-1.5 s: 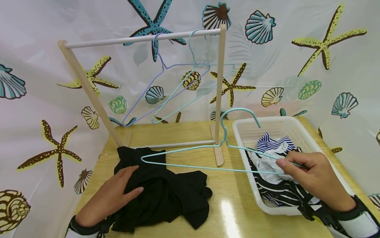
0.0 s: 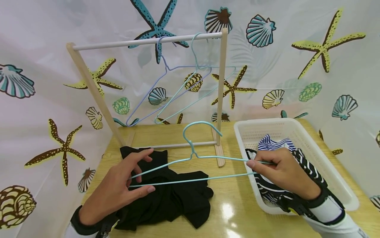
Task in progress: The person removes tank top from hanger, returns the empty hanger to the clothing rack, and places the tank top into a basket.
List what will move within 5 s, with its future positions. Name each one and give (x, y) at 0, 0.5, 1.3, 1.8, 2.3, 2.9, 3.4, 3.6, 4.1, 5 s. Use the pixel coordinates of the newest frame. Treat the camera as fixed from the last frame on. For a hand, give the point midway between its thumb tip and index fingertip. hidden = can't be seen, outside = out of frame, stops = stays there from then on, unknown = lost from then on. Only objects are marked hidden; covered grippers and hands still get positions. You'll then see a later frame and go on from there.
light teal wire hanger: (195, 167) (191, 166) (180, 161) (161, 150) (130, 129) (77, 108) (71, 88) (74, 85) (99, 82) (127, 88)
left hand: (157, 167) (151, 176) (135, 170) (115, 166) (80, 155) (33, 140) (32, 119) (36, 114) (65, 104) (99, 103)
right hand: (252, 166) (249, 165) (238, 158) (225, 135) (223, 112) (218, 93) stops

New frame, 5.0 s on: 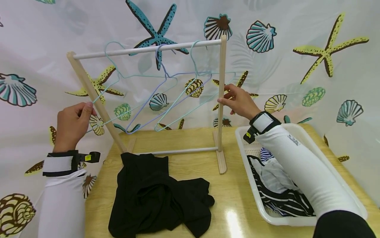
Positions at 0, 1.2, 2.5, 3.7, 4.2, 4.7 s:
left hand: (99, 109) (108, 111) (122, 116) (160, 167) (164, 178) (171, 189)
right hand: (219, 97) (219, 98) (239, 116) (290, 138) (301, 147) (304, 151)

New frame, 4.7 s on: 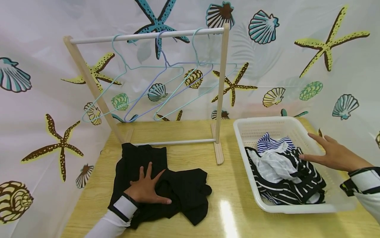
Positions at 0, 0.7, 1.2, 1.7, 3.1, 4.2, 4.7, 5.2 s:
black tank top: (159, 187) (159, 188) (162, 190) (164, 190) (187, 164) (282, 135) (306, 147) (309, 165)
left hand: (170, 180) (170, 183) (171, 186) (171, 185) (183, 151) (273, 120) (306, 129) (301, 146)
right hand: (301, 144) (303, 143) (314, 150) stops

